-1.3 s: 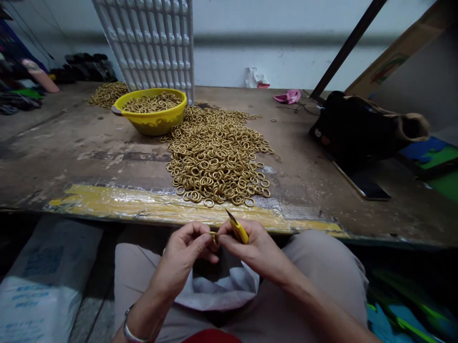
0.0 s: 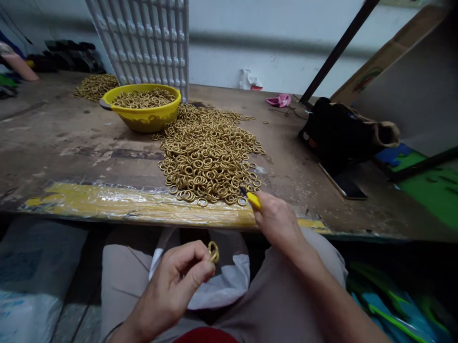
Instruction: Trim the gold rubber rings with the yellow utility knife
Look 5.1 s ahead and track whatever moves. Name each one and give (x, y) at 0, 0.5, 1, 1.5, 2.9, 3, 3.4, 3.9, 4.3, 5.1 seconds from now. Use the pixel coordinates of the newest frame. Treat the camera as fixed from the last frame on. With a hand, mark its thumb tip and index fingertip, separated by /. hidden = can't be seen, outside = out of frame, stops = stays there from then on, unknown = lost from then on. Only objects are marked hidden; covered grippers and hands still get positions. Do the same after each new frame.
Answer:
yellow utility knife: (253, 199) (247, 201) (235, 217) (233, 216) (229, 232) (229, 231) (220, 240) (253, 196) (234, 198) (244, 206)
handful of gold rubber rings: (213, 253) (202, 251) (210, 256) (206, 269) hidden hidden hidden hidden (193, 256) (206, 224)
gold rubber ring: hidden (231, 214) (218, 229) (215, 236) hidden hidden hidden hidden hidden hidden
gold rubber ring: hidden hidden hidden hidden (223, 251) (221, 251) (208, 230) (213, 244) hidden hidden
left hand: (212, 260)/(208, 279) (209, 232)/(210, 244) (220, 235)/(216, 239) (217, 244)/(210, 255) (219, 256)/(222, 259) (218, 255)/(220, 258) (208, 234)/(210, 236) (216, 252)/(214, 264) (203, 235)/(212, 239) (225, 219)/(221, 209)
right hand: (254, 206)/(252, 208) (231, 208)/(240, 217) (221, 221)/(231, 236) (246, 222)/(241, 223) (220, 250)/(228, 251) (216, 243)/(227, 250) (230, 243)/(226, 243) (251, 201)/(252, 205) (235, 203)/(239, 203) (223, 200)/(229, 209)

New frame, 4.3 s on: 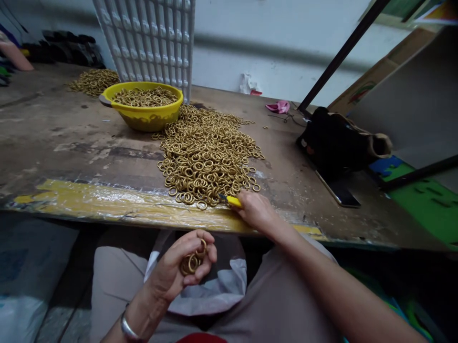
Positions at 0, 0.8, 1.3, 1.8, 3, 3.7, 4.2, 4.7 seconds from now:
yellow utility knife: (233, 201) (245, 211) (236, 213) (221, 226) (226, 227) (226, 230) (216, 241) (242, 205)
handful of gold rubber rings: (192, 260) (207, 228) (196, 228) (197, 232) (195, 242) (193, 243) (190, 244) (212, 266)
gold rubber ring: hidden (224, 218) (216, 216) (210, 218) hidden hidden hidden hidden
gold rubber ring: hidden hidden hidden hidden (212, 241) (211, 235) (204, 231) (213, 262)
left hand: (203, 239)/(211, 243) (225, 223)/(221, 213) (215, 220)/(214, 222) (213, 224)/(212, 229) (211, 238)/(201, 239) (210, 235)/(208, 246) (203, 239)/(203, 243) (211, 268)/(201, 283)
right hand: (234, 207)/(238, 207) (224, 204)/(230, 213) (224, 212)/(232, 226) (230, 227)/(223, 227) (207, 243)/(211, 242) (217, 236)/(215, 242) (225, 243)/(213, 238) (249, 210)/(244, 210)

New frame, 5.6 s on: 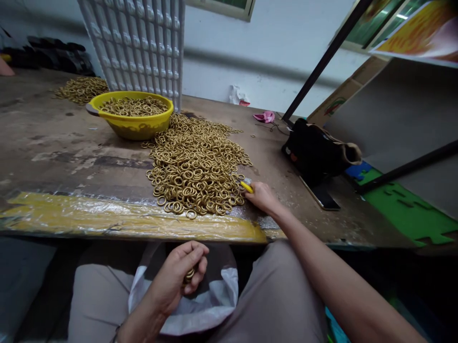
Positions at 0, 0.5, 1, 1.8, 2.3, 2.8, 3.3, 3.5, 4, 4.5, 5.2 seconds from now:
yellow utility knife: (246, 187) (220, 218) (210, 233) (187, 219) (187, 212) (205, 213) (203, 227) (195, 237) (198, 236) (208, 206) (215, 206)
handful of gold rubber rings: (190, 274) hidden hidden hidden (165, 263) (168, 260) (164, 263) (162, 246) (173, 262) (183, 276) hidden
gold rubber ring: hidden (207, 236) (194, 237) (188, 257) hidden hidden hidden hidden hidden hidden hidden
gold rubber ring: hidden hidden hidden hidden hidden (183, 235) (182, 229) (181, 227) (182, 226) (196, 264) hidden
left hand: (204, 248)/(206, 253) (202, 248)/(206, 233) (194, 243)/(193, 251) (187, 256)/(184, 276) (174, 233)/(176, 246) (180, 234)/(186, 234) (178, 234)/(182, 242) (179, 235)/(182, 243) (182, 239)/(187, 242) (193, 278)/(197, 273) (197, 223)/(193, 218)
right hand: (248, 193)/(247, 194) (204, 227)/(209, 225) (205, 239)/(206, 243) (197, 223)/(194, 222) (196, 215)/(196, 215) (185, 228)/(193, 235) (193, 233)/(197, 237) (202, 237)/(196, 235) (204, 232)/(198, 232) (211, 211)/(210, 212) (197, 208)/(202, 216)

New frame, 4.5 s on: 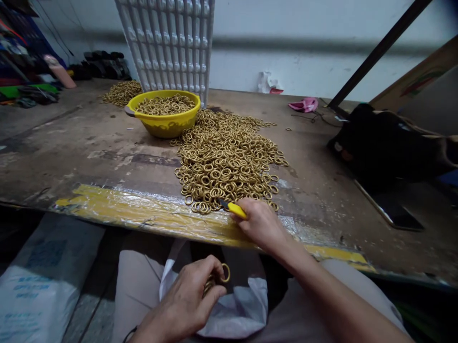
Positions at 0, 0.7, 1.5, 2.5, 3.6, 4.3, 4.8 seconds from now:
yellow utility knife: (236, 210) (247, 213) (241, 248) (271, 216) (269, 223) (237, 237) (277, 207)
gold rubber ring: hidden (226, 223) (225, 234) (227, 250) hidden hidden hidden
gold rubber ring: hidden hidden hidden hidden (245, 226) (227, 227) (236, 248)
left hand: (221, 286)/(224, 283) (226, 230)/(222, 223) (231, 244)/(228, 249) (227, 255)/(222, 273) (236, 238)/(231, 221) (230, 233)/(226, 238) (236, 255)/(228, 261)
right hand: (240, 216)/(238, 217) (227, 215)/(232, 223) (254, 255)/(241, 249) (268, 216)/(270, 223) (250, 221)/(257, 231) (246, 244)/(245, 244) (279, 215)/(276, 217)

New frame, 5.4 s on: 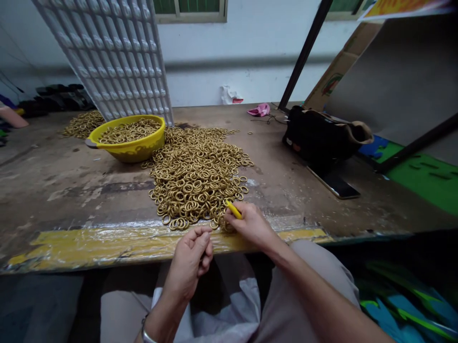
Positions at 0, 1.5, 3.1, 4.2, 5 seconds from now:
yellow utility knife: (234, 211) (228, 225) (219, 244) (220, 248) (236, 215)
left hand: (211, 232)/(211, 233) (208, 245)/(205, 258) (206, 248)/(211, 251) (205, 254)/(212, 262) (192, 234)/(196, 260)
right hand: (227, 215)/(229, 221) (208, 237)/(209, 240) (228, 246)/(218, 245) (226, 243)/(218, 244) (239, 221)/(241, 225)

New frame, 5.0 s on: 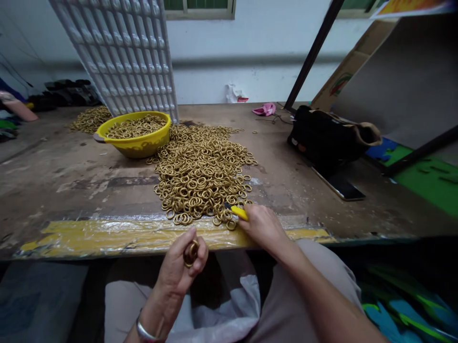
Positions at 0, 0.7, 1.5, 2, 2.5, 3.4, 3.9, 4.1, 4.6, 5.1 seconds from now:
yellow utility knife: (239, 212) (236, 228) (223, 238) (229, 223) (235, 223) (245, 206) (224, 212) (236, 211) (236, 230) (217, 240)
handful of gold rubber rings: (190, 252) (200, 253) (193, 248) (187, 264) (201, 267) (192, 259) (187, 255) (191, 252) (201, 246) (195, 267)
gold rubber ring: hidden hidden hidden hidden (214, 237) (210, 253) hidden hidden hidden hidden
gold rubber ring: hidden hidden hidden hidden hidden hidden hidden (216, 222) (214, 232) (204, 233)
left hand: (196, 228)/(199, 253) (215, 237)/(216, 242) (211, 241)/(211, 248) (198, 240)/(197, 243) (210, 239)/(215, 240) (212, 255)/(212, 264) (192, 232)/(198, 235) (206, 236)/(203, 237) (217, 238)/(216, 235) (204, 237)/(204, 244)
right hand: (242, 218)/(244, 222) (220, 232)/(221, 241) (238, 228)/(229, 229) (233, 228)/(235, 229) (217, 231)/(219, 240) (248, 215)/(242, 216) (229, 216)/(229, 219) (219, 216)/(225, 223) (216, 226)/(225, 234) (229, 246)/(219, 244)

